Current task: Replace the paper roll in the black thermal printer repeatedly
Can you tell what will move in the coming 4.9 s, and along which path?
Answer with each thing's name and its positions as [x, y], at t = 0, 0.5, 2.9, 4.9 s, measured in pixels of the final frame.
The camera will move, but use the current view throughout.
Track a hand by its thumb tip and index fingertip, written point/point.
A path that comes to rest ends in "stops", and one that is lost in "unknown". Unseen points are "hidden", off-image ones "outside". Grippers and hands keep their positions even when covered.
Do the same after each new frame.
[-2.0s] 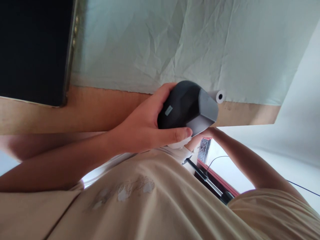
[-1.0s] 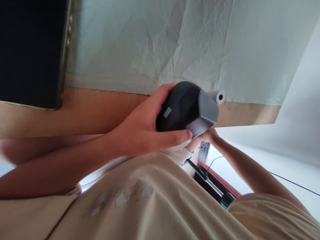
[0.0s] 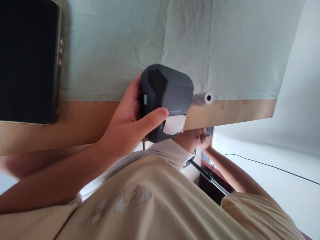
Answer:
black thermal printer: [166, 100] [168, 105] [167, 119] [169, 105]
left hand: [167, 112]/[160, 77] [159, 107]/[157, 82] [146, 97]/[174, 113] [103, 82]/[137, 93]
right hand: [195, 136]/[199, 136] [196, 136]/[199, 137] [221, 156]/[211, 158] unknown

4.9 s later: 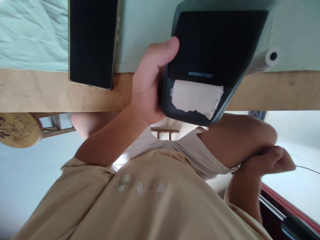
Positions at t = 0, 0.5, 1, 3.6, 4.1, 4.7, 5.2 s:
black thermal printer: [210, 63] [209, 75] [207, 85] hidden [211, 79] [208, 78] [207, 88]
white paper roll with narrow core: [263, 61] [263, 61] [263, 61] [263, 61] [246, 62] outside [232, 68]
white paper roll with wide black core: hidden hidden hidden [314, 45] outside stops
left hand: [146, 37]/[174, 56] [176, 37]/[202, 55] [185, 44]/[197, 59] unknown

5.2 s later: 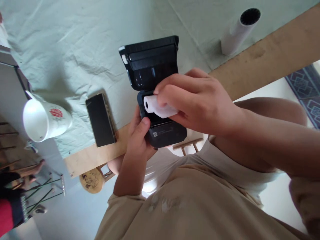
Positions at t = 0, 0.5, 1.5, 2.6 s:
black thermal printer: [160, 120] [158, 111] [158, 119] [154, 120]
white paper roll with narrow core: [160, 106] [159, 116] hidden hidden
left hand: [142, 114]/[151, 109] [140, 117]/[150, 118] [149, 121]/[139, 96] [130, 110]/[140, 99]
right hand: [167, 103]/[162, 103] [166, 124]/[168, 121] [161, 126]/[148, 96] [161, 134]/[146, 96]

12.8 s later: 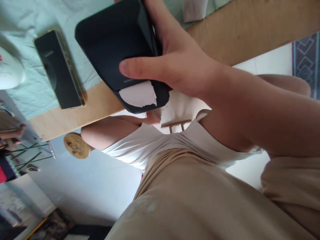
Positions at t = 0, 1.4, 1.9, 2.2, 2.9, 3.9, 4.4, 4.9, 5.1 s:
black thermal printer: [122, 55] [125, 68] [125, 69] [125, 70] [123, 70] [121, 69] stops
right hand: [124, 66]/[120, 7] [118, 78]/[119, 23] [115, 77]/[116, 28] [117, 83]/[116, 32] [116, 84]/[117, 24] unknown

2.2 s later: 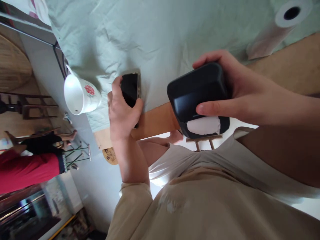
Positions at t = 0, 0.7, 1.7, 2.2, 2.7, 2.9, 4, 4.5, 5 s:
left hand: [138, 102]/[122, 77] [134, 117]/[112, 90] [113, 112]/[116, 117] [128, 113]/[110, 90] [124, 103]/[122, 89] [125, 102]/[123, 87] [137, 101]/[116, 81] [115, 101]/[106, 87] [110, 114]/[109, 114]

